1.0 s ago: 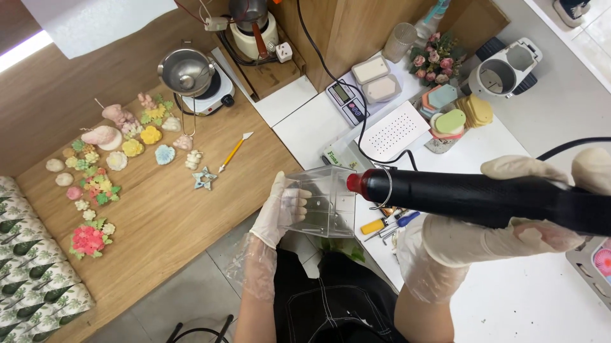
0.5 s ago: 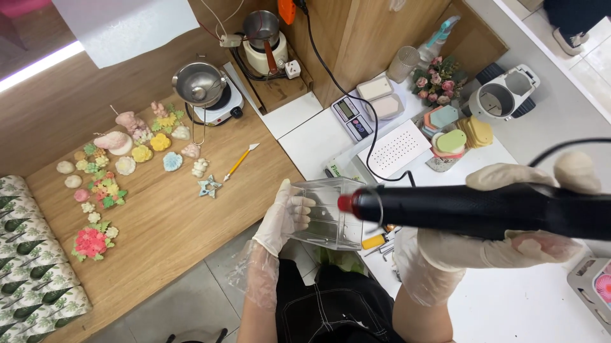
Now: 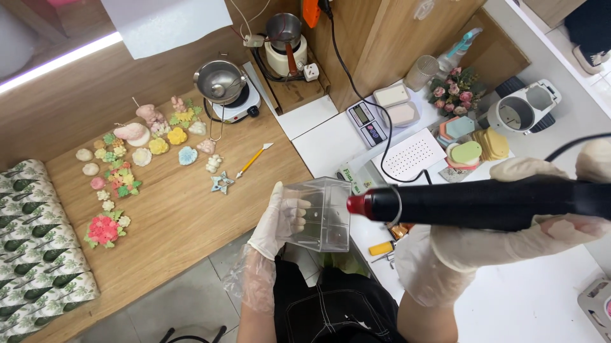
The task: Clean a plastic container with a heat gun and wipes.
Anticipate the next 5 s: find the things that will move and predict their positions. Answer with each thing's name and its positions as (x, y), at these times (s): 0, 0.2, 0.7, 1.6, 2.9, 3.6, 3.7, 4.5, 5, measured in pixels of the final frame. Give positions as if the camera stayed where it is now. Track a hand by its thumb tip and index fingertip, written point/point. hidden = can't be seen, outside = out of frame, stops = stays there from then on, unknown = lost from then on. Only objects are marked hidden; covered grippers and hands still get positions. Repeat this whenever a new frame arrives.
clear plastic container: (315, 213) (314, 209) (313, 199) (320, 208) (287, 209) (294, 206) (300, 204) (297, 202) (289, 217)
black heat gun with red nozzle: (485, 204) (486, 202) (479, 195) (472, 170) (406, 168) (408, 160) stops
small white wipe: hidden hidden hidden hidden hidden (407, 171) (405, 171) (302, 215) (293, 177)
left hand: (276, 184)/(306, 207) (275, 182)/(306, 205) (274, 181)/(306, 203) (279, 184)/(306, 208) (249, 195)/(277, 213) (257, 191)/(287, 210) (260, 190)/(290, 210) (257, 193)/(288, 212) (256, 186)/(288, 200)
right hand: (575, 228)/(549, 194) (555, 228)/(550, 173) (536, 222)/(534, 153) (545, 195)/(579, 135) (388, 184)/(377, 184) (409, 163)/(404, 149) (411, 159)/(403, 150) (318, 243)/(305, 227) (308, 205)/(299, 190)

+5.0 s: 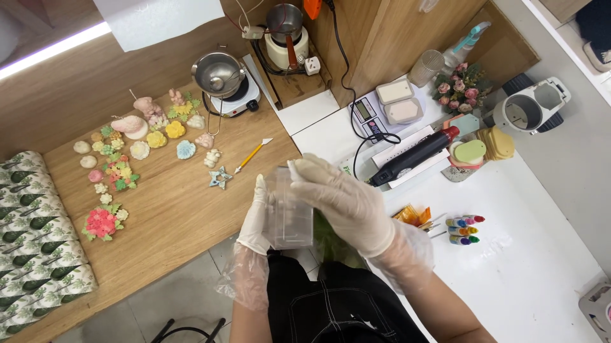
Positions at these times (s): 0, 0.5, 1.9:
clear plastic container: (289, 210) (268, 205) (297, 177)
small white wipe: (293, 171) (292, 242) (368, 162)
left hand: (257, 177)/(290, 192) (243, 184)/(275, 194) (249, 158)/(246, 171)
right hand: (308, 199)/(299, 185) (316, 240)/(306, 238) (378, 174)/(379, 159)

